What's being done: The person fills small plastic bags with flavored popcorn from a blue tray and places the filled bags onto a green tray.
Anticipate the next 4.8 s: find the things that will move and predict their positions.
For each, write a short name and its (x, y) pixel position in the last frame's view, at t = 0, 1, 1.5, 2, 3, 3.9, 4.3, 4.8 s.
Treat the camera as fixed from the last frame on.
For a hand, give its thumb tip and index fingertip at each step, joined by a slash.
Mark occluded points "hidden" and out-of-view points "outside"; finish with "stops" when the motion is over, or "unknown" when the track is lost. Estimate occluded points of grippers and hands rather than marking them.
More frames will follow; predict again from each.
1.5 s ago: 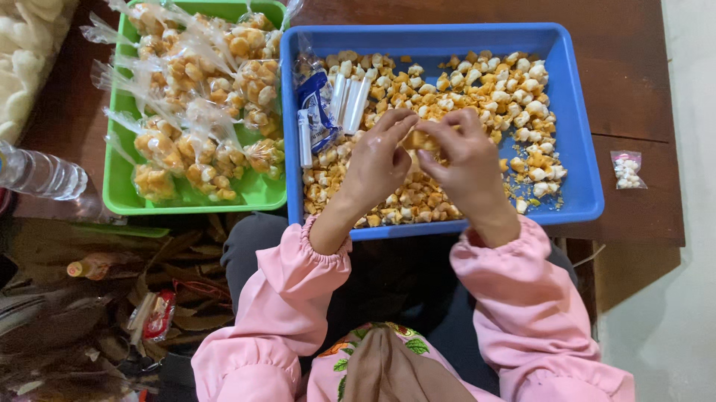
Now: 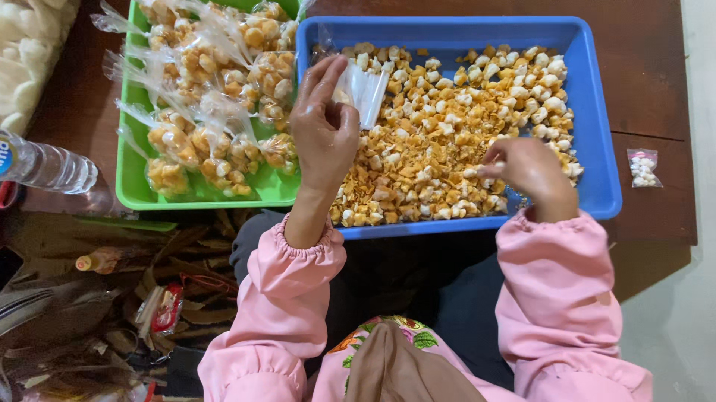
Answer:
small clear plastic popcorn bag: (339, 114) (402, 140) (395, 150) (388, 168) (388, 125) (408, 155) (416, 153) (403, 162)
left hand: (345, 103)/(346, 58) (399, 136)/(415, 102) (397, 121)/(398, 65) (401, 179)/(421, 145) (402, 126)/(402, 129) (417, 128)/(427, 120) (431, 137)/(426, 127) (416, 139)/(413, 137)
right hand: (474, 173)/(483, 166) (411, 137)/(408, 118) (396, 141)/(413, 141) (373, 151)/(413, 151) (404, 153)/(406, 160) (412, 145)/(414, 138) (424, 139)/(424, 137) (406, 152)/(413, 147)

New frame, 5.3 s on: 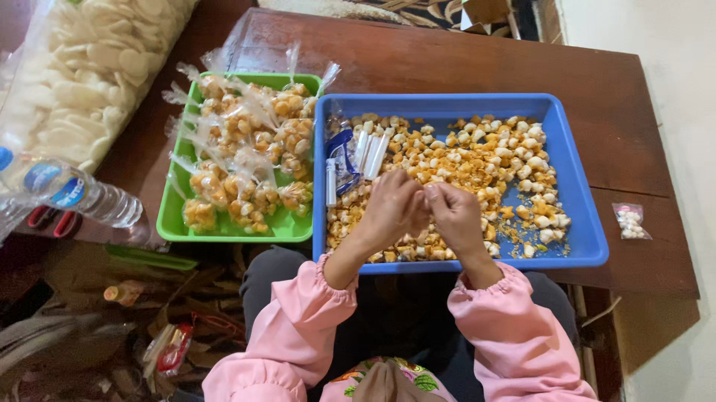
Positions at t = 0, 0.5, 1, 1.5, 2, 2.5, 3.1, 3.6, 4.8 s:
small clear plastic popcorn bag: (416, 214) (427, 203) (303, 170) (294, 136) stops
small clear plastic popcorn bag: hidden hidden hidden hidden (381, 151) (372, 151) (408, 162) (401, 177) (399, 203)
left hand: (420, 196)/(421, 201) (440, 195)/(434, 203) (264, 152)/(253, 139) (241, 165)/(238, 156) (311, 160)/(312, 153) (338, 160)/(341, 151) (384, 177)/(381, 177) (387, 179)/(387, 177) (389, 168)/(398, 184)
right hand: (429, 186)/(425, 209) (468, 160)/(466, 180) (289, 193)/(288, 148) (291, 149)/(297, 137) (386, 145)/(391, 151) (380, 151)/(385, 138) (451, 136)/(442, 140) (400, 170)/(407, 146) (424, 188)/(424, 202)

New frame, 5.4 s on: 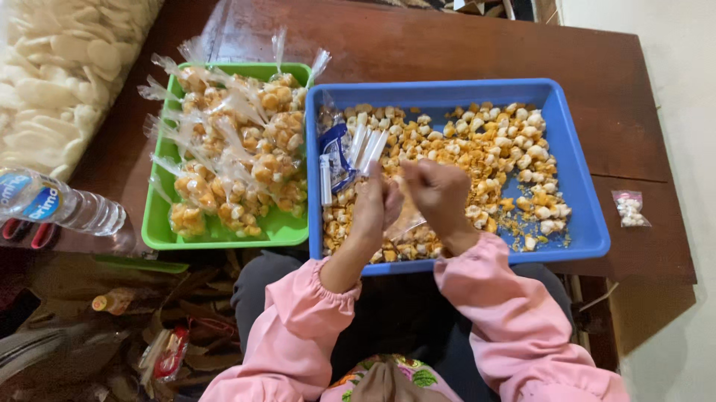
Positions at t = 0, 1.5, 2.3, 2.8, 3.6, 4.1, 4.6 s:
small clear plastic popcorn bag: (403, 212) (349, 174) (375, 181) (387, 181) (409, 186) (397, 194) (379, 190)
left hand: (379, 163)/(392, 200) (334, 157)/(348, 140) (364, 170)/(369, 172) (378, 175)/(383, 182) (400, 188)/(411, 166) (390, 186)/(403, 171) (374, 182)/(380, 186)
right hand: (406, 178)/(424, 199) (362, 241)/(350, 220) (423, 215)/(422, 181) (462, 172)/(455, 157) (410, 198)/(406, 170) (410, 198)/(400, 189) (404, 169)/(410, 149)

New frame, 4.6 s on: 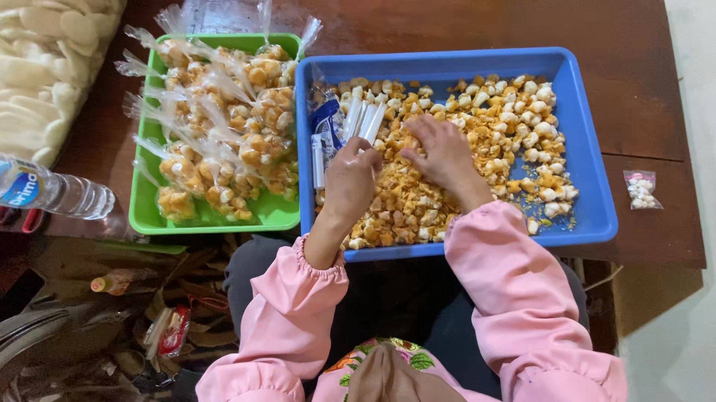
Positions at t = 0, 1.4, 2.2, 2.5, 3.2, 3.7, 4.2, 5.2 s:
small clear plastic popcorn bag: (375, 173) (382, 155) (397, 156) (370, 158) (368, 155) (372, 155) (388, 156) (385, 149)
left hand: (369, 165)/(375, 169) (370, 162)/(380, 131) (385, 164)/(393, 127) (354, 155)/(358, 119) (357, 149)/(358, 114) (363, 149)/(364, 113) (385, 165)/(394, 128) (370, 150)/(370, 105)
right hand: (402, 151)/(408, 128) (457, 137)/(436, 133) (452, 121)/(440, 113) (459, 113)/(449, 107) (415, 143)/(419, 124) (431, 116)/(429, 104) (398, 154)/(393, 137) (399, 136)/(401, 117)

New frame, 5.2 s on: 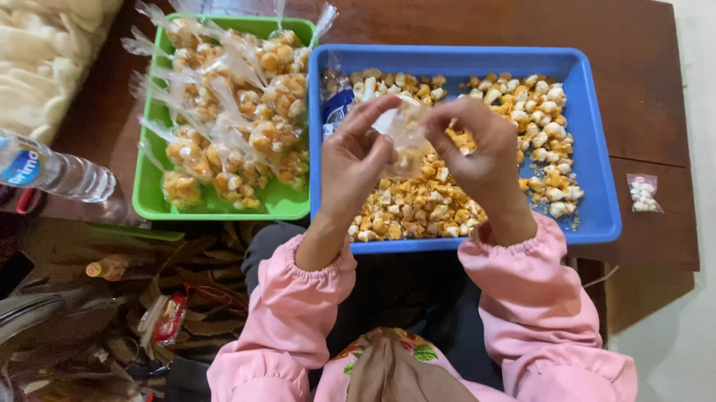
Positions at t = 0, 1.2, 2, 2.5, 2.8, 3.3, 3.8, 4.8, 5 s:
small clear plastic popcorn bag: (405, 143) (399, 166) (413, 199) (392, 190) (375, 143) (417, 192) (406, 170) (405, 176) (395, 175)
left hand: (388, 143)/(392, 97) (410, 148)/(411, 96) (421, 173)/(419, 198) (411, 193)/(406, 194) (392, 145)/(395, 146) (411, 184)/(412, 176) (402, 143)/(414, 132) (409, 153)/(407, 148) (403, 156)/(389, 138)
right hand: (420, 130)/(423, 111) (394, 162)/(401, 159) (488, 138)/(490, 146) (418, 187)/(430, 185) (407, 175)/(404, 193) (417, 156)/(430, 190) (406, 160)/(405, 150) (410, 159)/(413, 156) (407, 169)/(416, 180)

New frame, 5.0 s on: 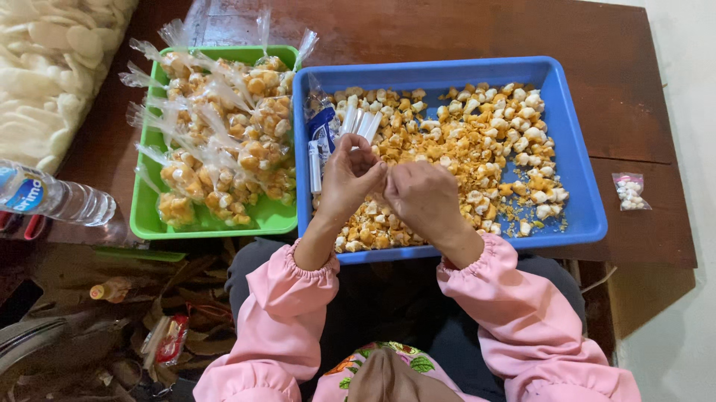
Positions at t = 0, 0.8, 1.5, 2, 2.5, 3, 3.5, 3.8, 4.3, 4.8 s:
small clear plastic popcorn bag: (378, 184) (407, 185) (286, 183) (260, 207) stops
empty clear plastic bag: hidden hidden hidden hidden (361, 131) (357, 129) (352, 126) (345, 131) (393, 164) (406, 150)
left hand: (384, 165)/(369, 148) (418, 176)/(417, 188) (304, 159)/(296, 131) (258, 157)/(261, 151) (291, 150)/(296, 142) (297, 150)/(303, 142) (299, 149)/(304, 143) (353, 164)/(330, 144) (381, 161)/(368, 130) (374, 159)/(380, 155)
right hand: (388, 177)/(398, 187) (451, 128)/(451, 150) (304, 181)/(301, 159) (268, 182)/(261, 173) (377, 126)/(365, 128) (360, 124)/(365, 116) (350, 112)/(359, 109) (354, 138)/(364, 136) (416, 140)/(413, 149) (466, 122)/(449, 130)

